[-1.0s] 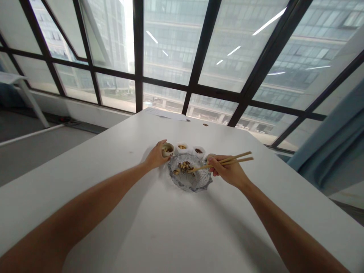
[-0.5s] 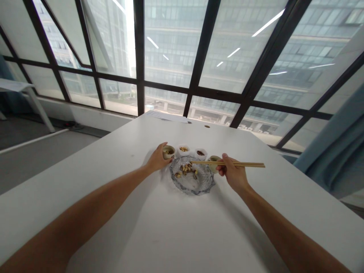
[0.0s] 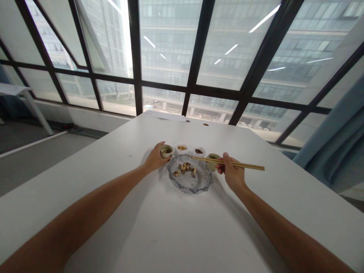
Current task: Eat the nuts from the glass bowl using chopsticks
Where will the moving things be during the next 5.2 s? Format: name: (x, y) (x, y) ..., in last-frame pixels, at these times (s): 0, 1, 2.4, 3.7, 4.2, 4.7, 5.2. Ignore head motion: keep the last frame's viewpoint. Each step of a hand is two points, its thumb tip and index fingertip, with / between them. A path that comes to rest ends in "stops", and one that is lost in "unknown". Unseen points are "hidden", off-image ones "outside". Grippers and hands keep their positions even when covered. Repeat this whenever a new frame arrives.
pair of wooden chopsticks: (226, 162) (246, 153) (220, 167) (234, 159) (238, 159) (223, 165) (222, 165)
left hand: (170, 157)/(165, 143) (199, 156)/(197, 140) (163, 147)/(162, 144) (170, 156)/(165, 146) stops
right hand: (225, 152)/(219, 160) (245, 143)/(235, 151) (207, 160)/(207, 171) (225, 150)/(219, 156) (222, 148)/(219, 162) (209, 159)/(213, 170) (209, 161)/(213, 173)

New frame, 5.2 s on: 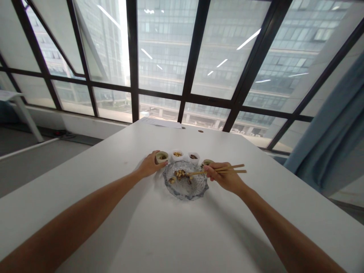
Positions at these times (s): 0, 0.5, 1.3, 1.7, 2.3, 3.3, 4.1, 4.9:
pair of wooden chopsticks: (216, 171) (223, 161) (200, 156) (205, 175) (218, 170) (233, 163) (243, 161) (238, 164)
small dark brown nut: hidden hidden hidden hidden hidden (194, 157) (207, 151) hidden
left hand: (167, 162)/(162, 152) (165, 164)/(161, 151) (166, 165)/(163, 151) (166, 165)/(162, 152) (167, 164)/(161, 152) (166, 162)/(159, 151) (193, 161)/(195, 146) (195, 161)/(194, 148)
right hand: (204, 166)/(208, 178) (220, 150)/(214, 161) (196, 147)/(189, 157) (195, 168)/(195, 179) (204, 164)/(206, 177) (234, 151)/(223, 161) (250, 148)/(237, 158) (229, 154)/(220, 162)

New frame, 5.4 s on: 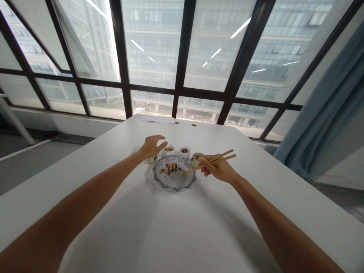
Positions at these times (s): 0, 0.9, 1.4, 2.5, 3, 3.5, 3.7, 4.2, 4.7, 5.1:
pair of wooden chopsticks: (209, 163) (213, 162) (212, 163) (204, 164) (210, 158) (234, 164) (227, 162) (208, 161) (200, 162) (207, 164)
left hand: (166, 143)/(165, 140) (156, 155)/(151, 147) (156, 155)/(152, 148) (157, 155)/(154, 148) (157, 155)/(154, 148) (157, 155)/(154, 148) (157, 155)/(154, 148) (157, 155)/(154, 148) (158, 156)/(154, 148) (158, 160)/(153, 148)
right hand: (198, 158)/(199, 167) (203, 156)/(203, 166) (202, 156)/(202, 165) (193, 158)/(196, 169) (203, 149)/(200, 161) (222, 152)/(217, 159) (216, 154)/(215, 161) (199, 152)/(197, 162) (191, 154)/(190, 163) (209, 153)/(203, 162)

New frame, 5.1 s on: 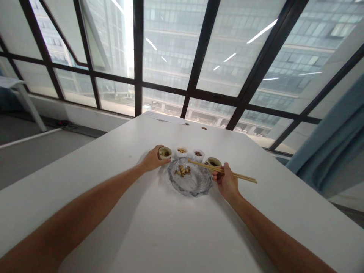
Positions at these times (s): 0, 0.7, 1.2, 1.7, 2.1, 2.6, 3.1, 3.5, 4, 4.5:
pair of wooden chopsticks: (222, 171) (222, 186) (220, 171) (214, 159) (206, 169) (219, 161) (230, 160) (233, 158) (237, 163) (227, 162)
small dark brown nut: hidden hidden hidden hidden hidden (184, 159) (193, 153) (199, 148) (207, 148) hidden
left hand: (170, 160)/(165, 148) (168, 161)/(165, 147) (167, 161)/(167, 148) (168, 161)/(167, 147) (168, 160)/(166, 147) (169, 158)/(163, 146) (183, 154)/(180, 142) (181, 153)/(182, 141) (199, 158)/(197, 145) (198, 159)/(196, 145)
right hand: (226, 160)/(218, 168) (218, 173)/(206, 180) (218, 158)/(206, 167) (205, 148)/(198, 158) (193, 164)/(195, 175) (218, 149)/(210, 160) (229, 149)/(217, 157) (236, 146)/(226, 155) (235, 151)/(223, 157) (223, 153)/(217, 160)

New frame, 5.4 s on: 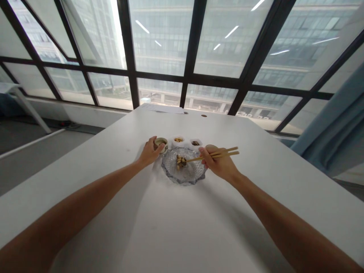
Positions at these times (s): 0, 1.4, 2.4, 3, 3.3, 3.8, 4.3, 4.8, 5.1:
pair of wooden chopsticks: (212, 156) hidden (230, 174) (227, 178) (226, 171) (228, 166) (236, 156) (228, 156) (222, 161)
small dark brown nut: hidden hidden (185, 154) (184, 153) (184, 155) (190, 152) (201, 137) hidden hidden
left hand: (163, 145)/(156, 137) (164, 150)/(157, 139) (164, 151)/(157, 139) (162, 149)/(158, 139) (164, 151)/(156, 138) (165, 147)/(156, 135) (197, 148)/(193, 133) (197, 149)/(195, 132) (183, 140)/(182, 133)

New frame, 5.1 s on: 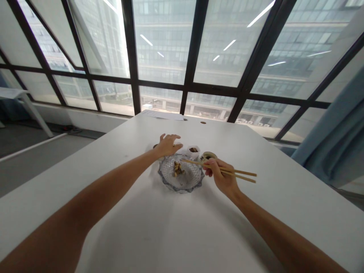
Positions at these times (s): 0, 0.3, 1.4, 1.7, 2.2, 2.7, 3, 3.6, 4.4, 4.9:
pair of wooden chopsticks: (220, 168) (211, 170) (218, 170) (218, 192) (218, 192) (223, 175) (193, 153) (205, 162) (216, 173) (220, 171)
left hand: (181, 146)/(181, 139) (164, 147)/(162, 142) (165, 154)/(159, 144) stops
right hand: (212, 158)/(205, 166) (198, 163)/(197, 171) (217, 159)/(212, 168) (208, 182)/(201, 182) (208, 184)/(200, 183) (216, 163)/(206, 169) (186, 146)/(182, 152) (195, 155)/(193, 163) (215, 161)/(211, 170) (220, 157)/(213, 168)

